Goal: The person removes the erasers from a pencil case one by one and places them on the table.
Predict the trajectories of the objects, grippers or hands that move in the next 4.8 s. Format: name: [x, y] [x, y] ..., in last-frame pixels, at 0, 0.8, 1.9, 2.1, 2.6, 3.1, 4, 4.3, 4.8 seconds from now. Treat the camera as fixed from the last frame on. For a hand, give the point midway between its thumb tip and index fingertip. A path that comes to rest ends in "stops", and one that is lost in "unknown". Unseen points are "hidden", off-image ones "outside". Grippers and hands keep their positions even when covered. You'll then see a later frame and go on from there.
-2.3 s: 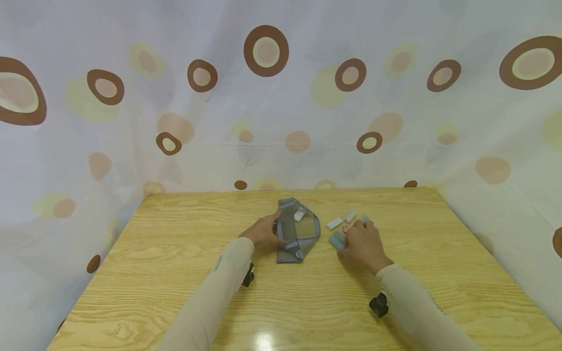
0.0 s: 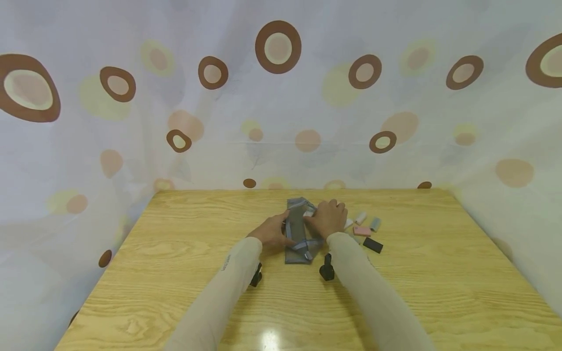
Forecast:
white rectangular eraser: [308, 214] [308, 216] [310, 214] [311, 215] [312, 216] [314, 216] [314, 217] [317, 218] [341, 209]
right hand: [316, 217] [317, 218] [317, 219] [318, 219] [321, 220] [321, 221] [326, 221] [329, 223] [351, 215]

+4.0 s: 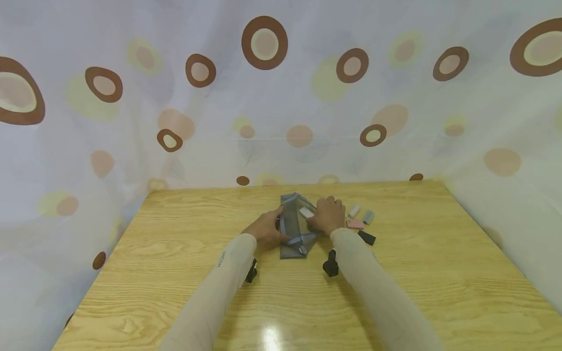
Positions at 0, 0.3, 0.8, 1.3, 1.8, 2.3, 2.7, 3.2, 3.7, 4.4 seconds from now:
white rectangular eraser: [306, 213] [310, 213] [332, 204] [350, 206] [359, 230] [361, 242] [362, 248] stops
right hand: [319, 216] [321, 218] [343, 209] [362, 212] [371, 232] [373, 242] [374, 248] [377, 252] stops

